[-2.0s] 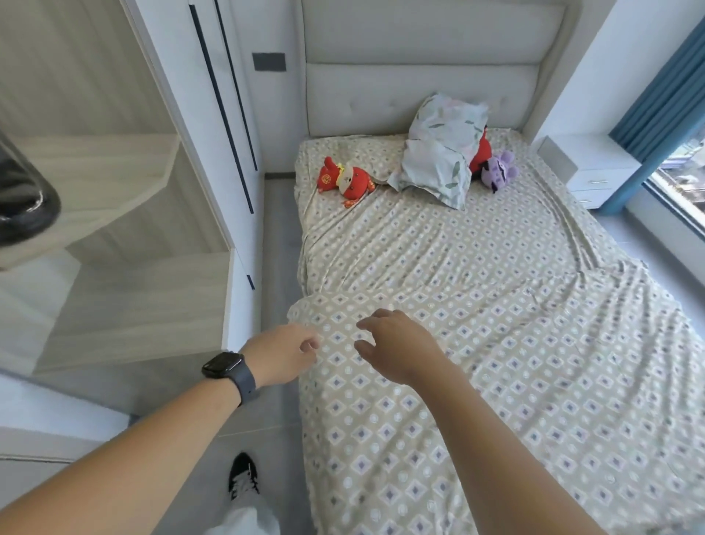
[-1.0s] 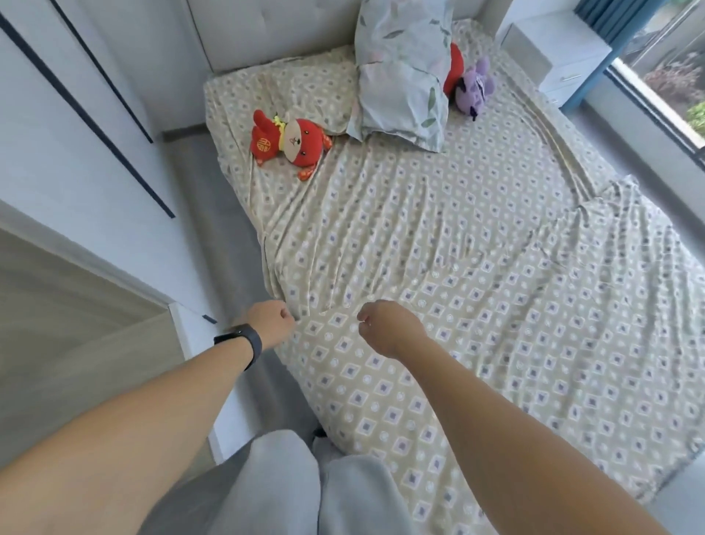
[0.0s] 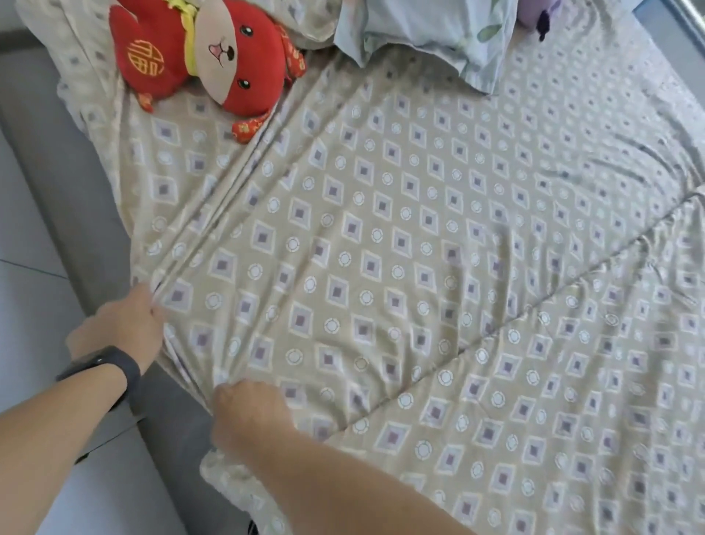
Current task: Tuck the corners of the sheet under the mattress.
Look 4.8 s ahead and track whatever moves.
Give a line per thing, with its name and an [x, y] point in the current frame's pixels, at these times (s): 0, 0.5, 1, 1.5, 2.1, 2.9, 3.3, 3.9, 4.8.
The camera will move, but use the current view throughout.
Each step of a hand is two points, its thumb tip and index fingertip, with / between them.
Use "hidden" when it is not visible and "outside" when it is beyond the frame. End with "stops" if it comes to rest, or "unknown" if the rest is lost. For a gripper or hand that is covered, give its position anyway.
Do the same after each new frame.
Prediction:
beige diamond-patterned bed sheet: [397, 210] [387, 206] [378, 211] [380, 217] [380, 222] [370, 184] [320, 255] [324, 253] [391, 121]
small red dog plush: [205, 51] [205, 51] [205, 51] [205, 51] [205, 51] [205, 51] [227, 90] [417, 227] [417, 227]
left hand: [150, 302]/[142, 317] [186, 272]/[164, 266] [225, 299]/[216, 308] [210, 339]/[201, 361] [192, 346]/[174, 356] [87, 98]/[85, 103] [110, 72]/[88, 69] [42, 50]/[54, 60] outside
right hand: [237, 406]/[237, 398] [266, 379]/[286, 361] [251, 416]/[249, 407] [282, 452]/[284, 470] [248, 469]/[257, 464] [195, 136]/[199, 146] [197, 55]/outside [208, 60]/[214, 69] [188, 5]/[219, 22]

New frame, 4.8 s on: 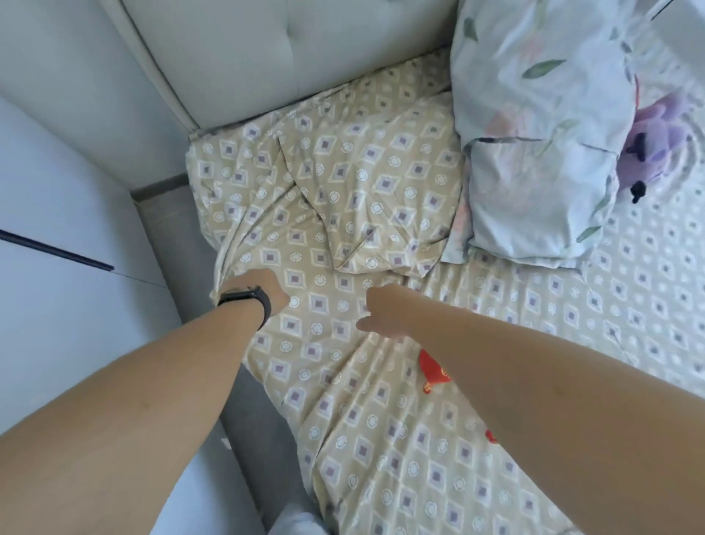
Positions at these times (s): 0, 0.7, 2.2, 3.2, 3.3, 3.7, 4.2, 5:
beige diamond-patterned bed sheet: [485, 292] [408, 285] [412, 318] [303, 261] [297, 255] [321, 279] [311, 263] [323, 263]
left hand: [283, 290]/[268, 303] [264, 261]/[284, 230] [286, 283]/[296, 286] [202, 139]/[208, 141] [194, 134]/[200, 137] [258, 165]/[244, 154] [212, 137]/[222, 139] [255, 145]/[251, 128]
right hand: [360, 318]/[374, 310] [301, 280]/[320, 281] [333, 304]/[332, 308] [264, 129]/[259, 130] [257, 127]/[248, 123] [285, 148]/[284, 137] [274, 136]/[267, 132] [277, 118]/[294, 108]

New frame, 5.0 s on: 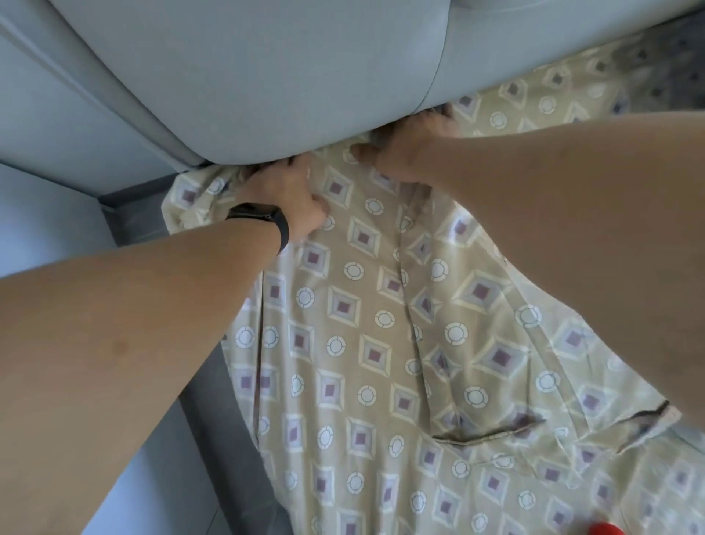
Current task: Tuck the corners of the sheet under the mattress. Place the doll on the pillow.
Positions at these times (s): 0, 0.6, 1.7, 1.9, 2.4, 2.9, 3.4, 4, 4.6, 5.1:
beige diamond-patterned bed sheet: [441, 480] [431, 494] hidden hidden hidden hidden hidden hidden hidden hidden
beige diamond-patterned pillow: [523, 309] [523, 309] outside outside hidden hidden outside [530, 115] [626, 59] [529, 65]
pale blue floral pillow: outside outside outside outside outside outside outside outside outside [636, 233]
left hand: [313, 201]/[305, 162] [327, 210]/[312, 146] outside unknown
right hand: [357, 149]/[381, 123] [368, 157]/[378, 128] outside unknown

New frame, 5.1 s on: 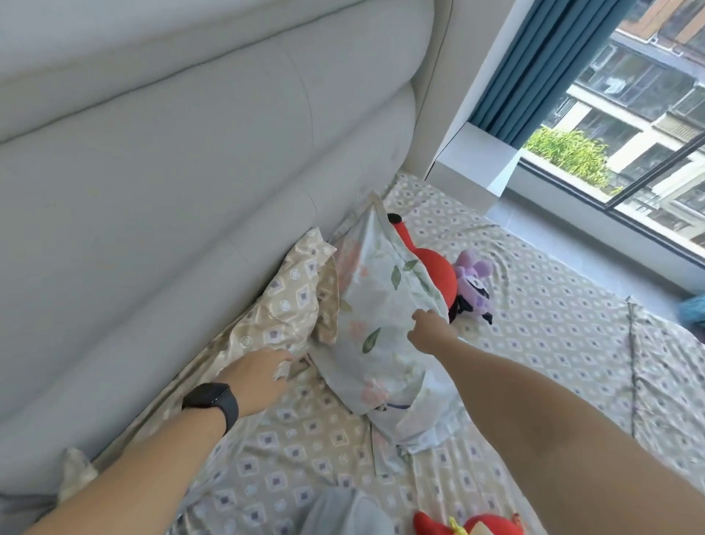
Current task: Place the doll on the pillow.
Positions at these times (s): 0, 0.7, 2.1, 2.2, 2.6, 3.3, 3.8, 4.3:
pale blue floral pillow: [386, 325] [384, 318] [364, 210] [369, 193] [350, 209] [356, 215] [365, 222] [372, 206]
large red black-eared dog plush: [434, 274] [434, 274] [434, 274] [427, 275] [414, 276] [414, 279] [444, 304] [398, 310]
left hand: [285, 376]/[295, 353] [356, 318]/[359, 312] [410, 168]/[415, 148] [412, 155]/[418, 138] [391, 159]/[397, 146] [380, 228]/[393, 226] [374, 218]/[364, 197] [365, 302]/[373, 273]
right hand: [412, 331]/[416, 318] [401, 313]/[406, 321] [425, 286]/[439, 254] [412, 278]/[427, 248] [411, 265]/[418, 262] [412, 258]/[417, 269] [434, 271]/[443, 269] [377, 266]/[383, 265]

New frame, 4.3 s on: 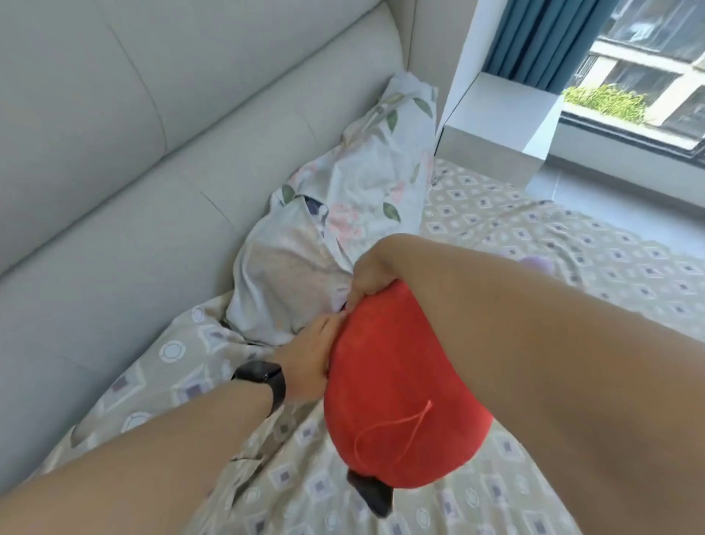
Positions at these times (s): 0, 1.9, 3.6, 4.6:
small red dog plush: hidden hidden outside [421, 440]
large red black-eared dog plush: [402, 386] [296, 323] stops
purple plush doll: [536, 265] [495, 327] [401, 291] [401, 291]
left hand: [342, 371]/[353, 316] [291, 420]/[258, 410] outside [406, 470]/[408, 464]
right hand: [352, 307]/[368, 299] [483, 307]/[480, 305] outside [437, 334]/[423, 382]

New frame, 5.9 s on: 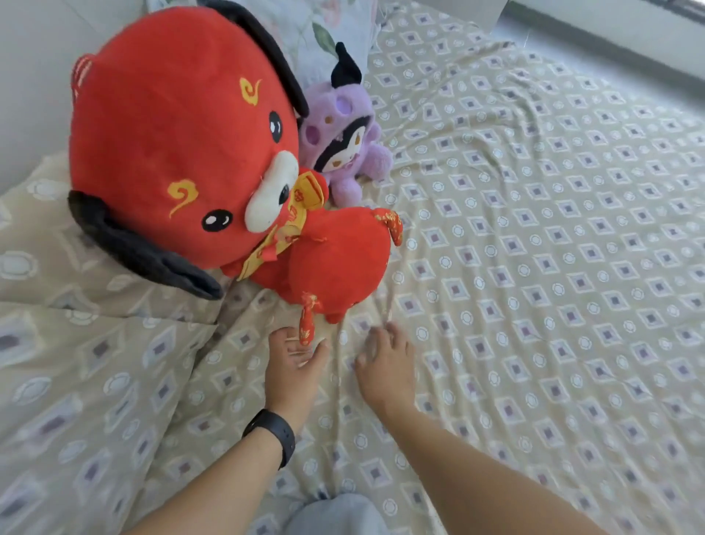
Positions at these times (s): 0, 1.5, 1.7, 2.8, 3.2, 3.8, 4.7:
beige diamond-patterned bed sheet: [474, 309] [474, 309] [474, 309] hidden hidden outside outside
left hand: [327, 339]/[303, 332] outside outside unknown

